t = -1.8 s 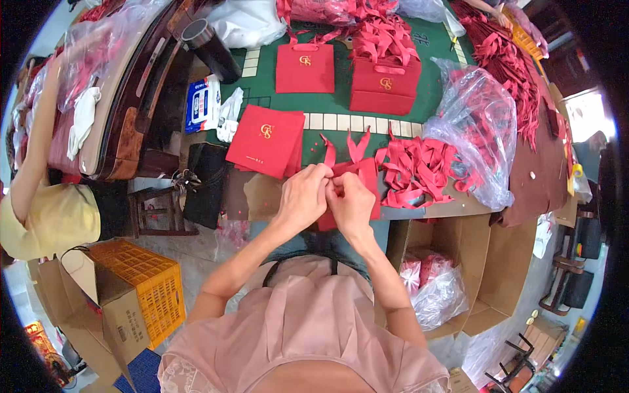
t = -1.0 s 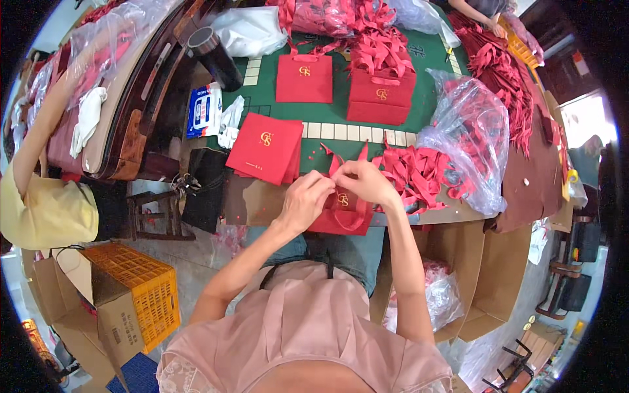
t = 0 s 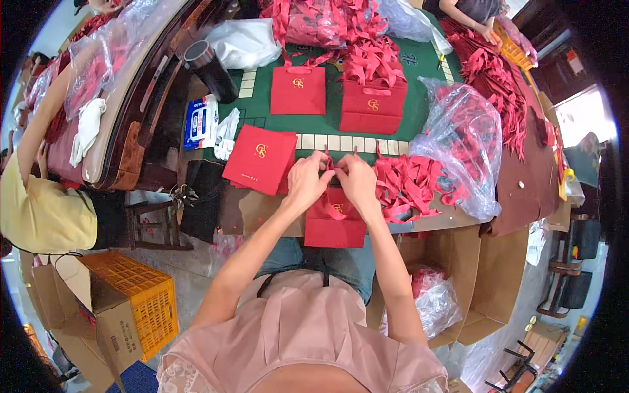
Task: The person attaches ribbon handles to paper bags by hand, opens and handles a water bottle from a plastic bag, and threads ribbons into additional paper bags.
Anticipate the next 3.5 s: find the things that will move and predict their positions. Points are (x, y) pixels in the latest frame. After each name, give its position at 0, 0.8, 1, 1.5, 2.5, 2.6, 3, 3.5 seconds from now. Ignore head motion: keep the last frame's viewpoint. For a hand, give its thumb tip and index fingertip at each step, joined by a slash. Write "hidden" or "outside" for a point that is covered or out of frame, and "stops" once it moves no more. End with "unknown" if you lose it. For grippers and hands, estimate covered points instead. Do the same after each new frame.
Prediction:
red paper gift bag with gold logo: (335, 218) (335, 213) (339, 200) (331, 216) (321, 215) (323, 215) (318, 211) (275, 110)
red ribbon handle: (336, 213) (335, 210) (341, 198) (345, 183) (330, 190) (329, 188) (326, 182) (269, 78)
left hand: (330, 171)/(324, 160) (335, 173)/(329, 163) (320, 175)/(309, 163) (323, 223)/(318, 188) (318, 219)/(315, 198) (319, 219)/(315, 198) (316, 215)/(312, 197) (261, 107)/(253, 96)
right hand: (339, 168)/(343, 166) (341, 166)/(339, 164) (363, 157)/(359, 155) (368, 141)/(365, 142) (340, 178)/(345, 178) (343, 174)/(346, 177) (344, 165)/(346, 171) (344, 201)/(346, 200)

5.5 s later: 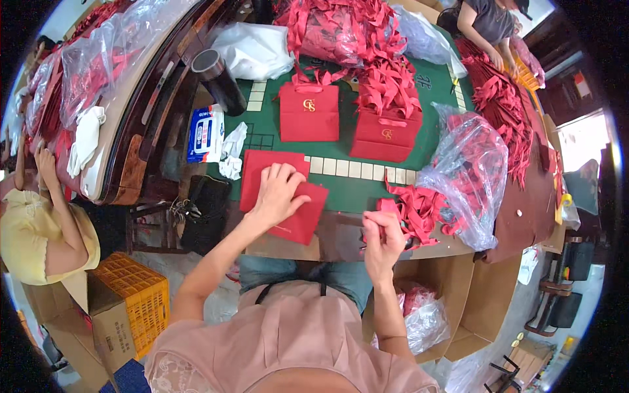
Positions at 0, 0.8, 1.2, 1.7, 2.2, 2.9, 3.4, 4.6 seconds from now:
red paper gift bag with gold logo: (295, 211) (322, 239) (324, 241) (330, 240) (326, 243) (317, 237) (320, 235) (332, 213)
red ribbon handle: (386, 211) (382, 212) (383, 212) (383, 212) (383, 211) (349, 233) (349, 223) (343, 222)
left hand: (308, 199)/(303, 180) (326, 220)/(333, 211) (327, 219)/(333, 212) (332, 223)/(340, 217) (327, 225)/(334, 220) (341, 228)/(341, 224) (331, 222)/(328, 216) (329, 230)/(330, 231)
right hand: (365, 219)/(366, 214) (345, 226)/(346, 220) (346, 226)/(348, 222) (345, 224)/(348, 220) (337, 227)/(347, 219) (343, 215)/(343, 218) (366, 214)/(364, 210) (362, 209)/(370, 197)

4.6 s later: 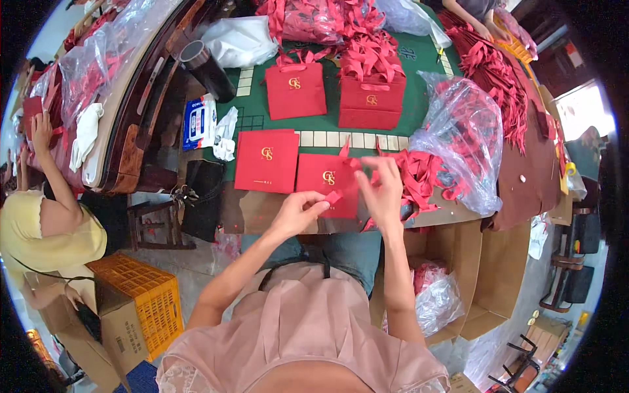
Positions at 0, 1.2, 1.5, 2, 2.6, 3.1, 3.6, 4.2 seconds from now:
red paper gift bag with gold logo: (327, 186) (335, 187) (337, 190) (338, 192) (336, 193) (339, 196) (335, 205) (332, 205)
red ribbon handle: (339, 193) (360, 164) (364, 173) (365, 174) (364, 177) (366, 184) (344, 211) (340, 215)
left hand: (326, 203)/(327, 204) (317, 176)/(311, 157) (321, 182)/(317, 164) (313, 175)/(314, 168) (315, 183)/(319, 177) (324, 187)/(319, 178) (327, 192)/(326, 185) (327, 192)/(325, 186)
right hand: (356, 176)/(363, 163) (339, 185)/(342, 181) (333, 180)/(335, 178) (329, 183)/(331, 181) (326, 188)/(330, 187) (329, 189)/(331, 182) (338, 183)/(336, 182) (326, 181)/(326, 183)

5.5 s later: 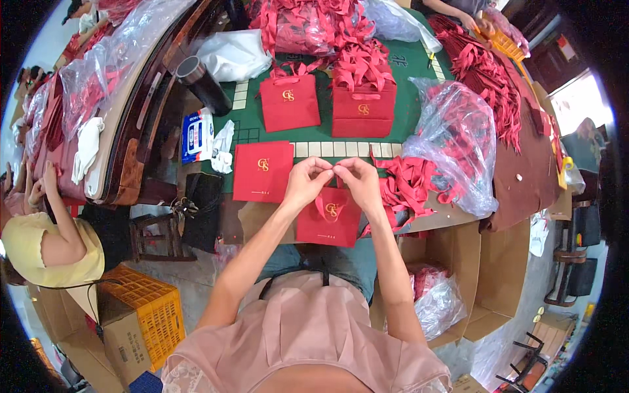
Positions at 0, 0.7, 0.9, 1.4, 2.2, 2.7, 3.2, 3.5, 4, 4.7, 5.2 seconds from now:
red paper gift bag with gold logo: (329, 217) (335, 205) (327, 190) (317, 207) (325, 211) (327, 217) stops
red ribbon handle: (329, 214) (339, 199) (346, 184) (350, 182) (337, 165) (335, 170) (332, 169) (331, 171) (330, 173) (329, 175) (337, 179)
red ribbon handle: hidden hidden hidden hidden (371, 197) (369, 177) (365, 182) (366, 178) (366, 177) (365, 173) (352, 218)
left hand: (331, 173)/(329, 170) (319, 199)/(305, 176) (318, 208)/(308, 183) (313, 224)/(311, 210) (318, 229)/(338, 211) (336, 245)/(340, 220) (332, 209)/(334, 187) (332, 209)/(334, 189) (334, 207)/(339, 196) (334, 204)/(335, 196) (339, 210)/(342, 205)
right hand: (337, 168)/(337, 167) (365, 162)/(363, 165) (376, 157)/(370, 162) (378, 146)/(372, 150) (368, 239)/(368, 231) (380, 185)/(384, 182) (366, 230)/(369, 221) (348, 207)/(351, 203) (345, 205)/(350, 204) (348, 200)/(351, 195) (351, 201)/(350, 200)

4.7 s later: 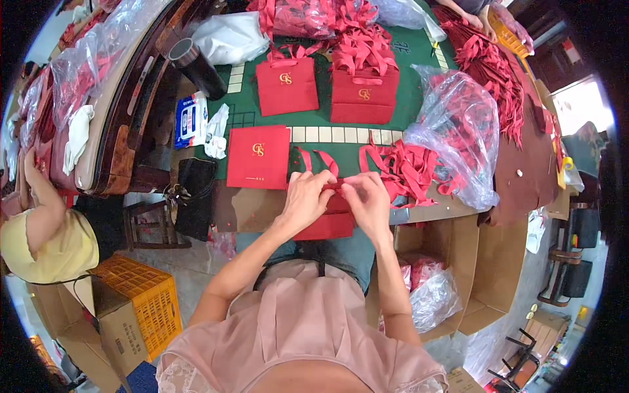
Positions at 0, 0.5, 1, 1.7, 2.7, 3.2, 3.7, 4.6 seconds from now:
red paper gift bag with gold logo: (322, 209) (322, 208) (321, 206) (316, 200) (326, 189) (326, 189) (326, 189) (324, 200)
red ribbon handle: (365, 159) (350, 206) (349, 208) (353, 182) (359, 191) (343, 186) (359, 172) (365, 174)
left hand: (332, 191)/(333, 183) (336, 197)/(340, 192) (339, 198)/(339, 194) (330, 181)/(325, 173) (364, 201)/(362, 192) (329, 197)/(329, 198) (324, 202)/(324, 197) (313, 178)/(314, 172)
right hand: (347, 187)/(349, 182) (350, 188)/(348, 187) (344, 189)/(342, 190) (373, 193)/(374, 179) (364, 171)/(367, 178) (352, 187)/(360, 171) (330, 209)/(332, 200) (329, 184)/(334, 183)

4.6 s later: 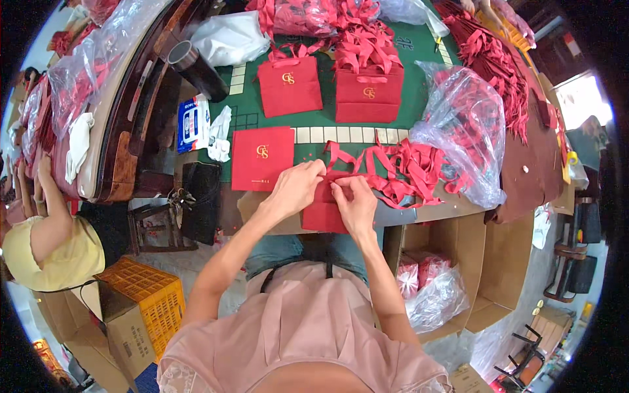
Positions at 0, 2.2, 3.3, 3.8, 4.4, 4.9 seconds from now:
red paper gift bag with gold logo: (330, 201) (342, 207) (337, 209) (336, 209) (336, 214) (335, 219)
red ribbon handle: (338, 154) (338, 156) (343, 157) (342, 156) (341, 163) (332, 173)
red ribbon handle: (371, 175) (370, 182) (368, 183) (369, 187) (345, 213) (347, 217)
left hand: (319, 180)/(319, 173) (318, 190)/(321, 186) (321, 191)/(325, 186) (324, 191)/(325, 185) (329, 198)/(329, 195) (330, 197)/(327, 190)
right hand: (335, 186)/(340, 185) (334, 201)/(339, 199) (332, 194)/(335, 193) (331, 194)/(335, 189) (334, 189)/(334, 190) (336, 155)/(337, 154)

